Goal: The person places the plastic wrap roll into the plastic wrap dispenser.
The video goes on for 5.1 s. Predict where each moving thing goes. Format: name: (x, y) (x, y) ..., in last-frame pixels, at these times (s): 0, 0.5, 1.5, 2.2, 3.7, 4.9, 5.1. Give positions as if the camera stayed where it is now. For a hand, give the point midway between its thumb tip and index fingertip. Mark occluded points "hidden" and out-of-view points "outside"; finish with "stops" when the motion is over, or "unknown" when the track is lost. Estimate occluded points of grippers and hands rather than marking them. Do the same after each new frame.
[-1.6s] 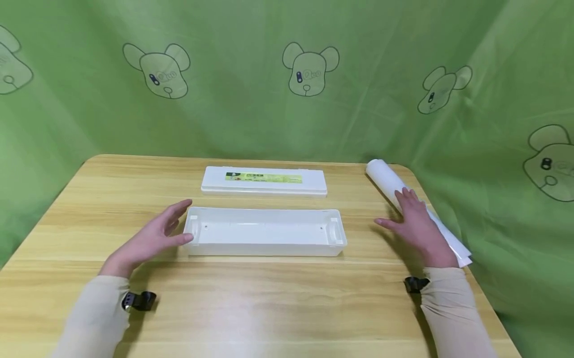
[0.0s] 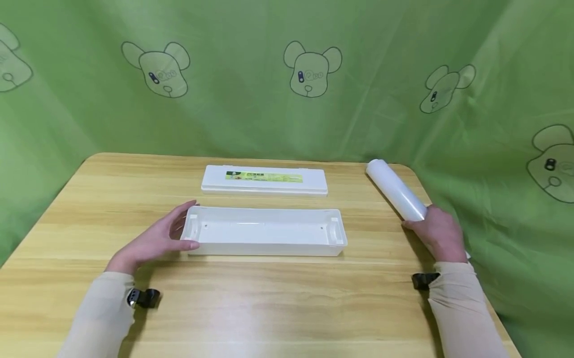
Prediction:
plastic wrap roll: (416, 210) (413, 212) (399, 206) (388, 203) (370, 200) (357, 201) (355, 202)
right hand: (426, 221) (425, 219) (409, 211) (401, 208) (385, 203) (374, 204) (372, 204)

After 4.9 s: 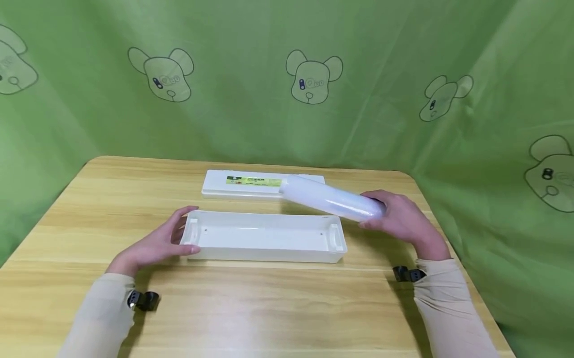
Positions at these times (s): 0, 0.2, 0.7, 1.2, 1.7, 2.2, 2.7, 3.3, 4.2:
plastic wrap roll: (357, 207) (355, 207) (349, 208) (343, 209) (337, 211) (334, 213) (328, 213) (315, 215) (308, 218)
right hand: (373, 210) (372, 210) (368, 211) (362, 212) (357, 212) (354, 214) (348, 214) (337, 217) (331, 219)

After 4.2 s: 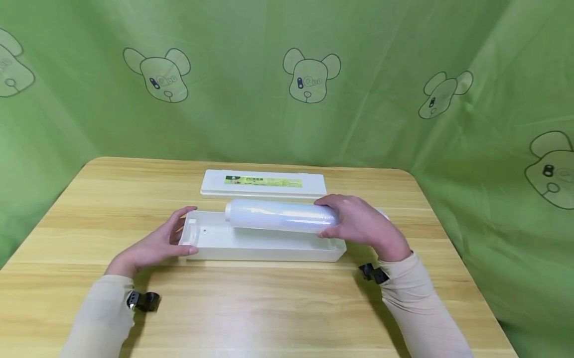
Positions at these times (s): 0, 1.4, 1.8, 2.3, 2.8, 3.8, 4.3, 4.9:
plastic wrap roll: (307, 218) (286, 222) (281, 222) (276, 224) (273, 224) (265, 227) (264, 231) (264, 234)
right hand: (330, 218) (311, 222) (306, 223) (301, 224) (297, 224) (289, 226) (288, 229) (288, 232)

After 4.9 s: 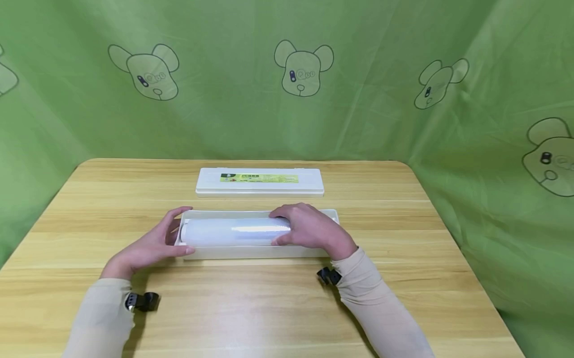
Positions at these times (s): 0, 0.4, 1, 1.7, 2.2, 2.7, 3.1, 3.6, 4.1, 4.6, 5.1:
right hand: (285, 229) (285, 230) (286, 231) (287, 230) (307, 214) (332, 193) (335, 184) (331, 179) (329, 179) (325, 180) (322, 183)

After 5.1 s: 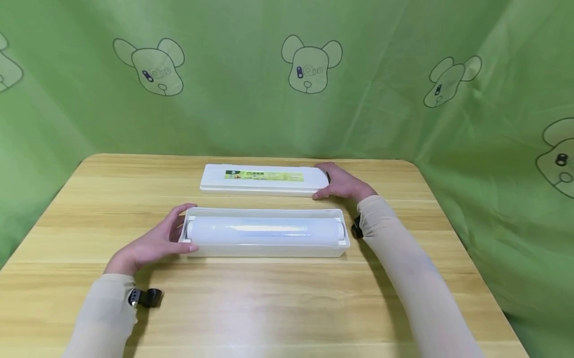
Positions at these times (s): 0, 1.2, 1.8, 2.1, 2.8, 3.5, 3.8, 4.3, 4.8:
left hand: (212, 224) (212, 225) (212, 224) (212, 224) (212, 224) (213, 225) (212, 225) (212, 225) (206, 208)
right hand: (328, 182) (330, 184) (328, 184) (329, 184) (335, 181) (343, 180) (343, 181) (344, 183) (346, 185)

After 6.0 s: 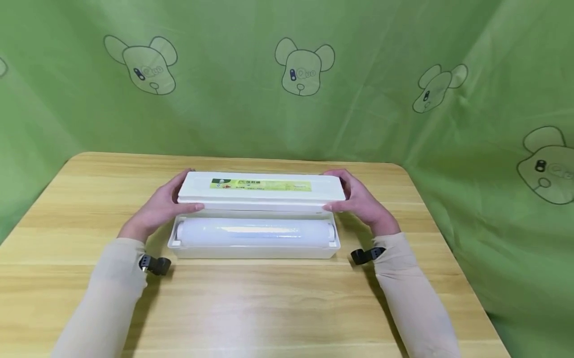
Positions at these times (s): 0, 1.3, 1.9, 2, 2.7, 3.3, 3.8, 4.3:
white dispenser lid with green label: (262, 190) (262, 199) (258, 208) (258, 209) (258, 217) (257, 221) stops
left hand: (212, 187) (209, 197) (205, 208) (205, 210) (204, 219) stops
right hand: (338, 191) (340, 203) (338, 211) (339, 212) (338, 220) (339, 225) stops

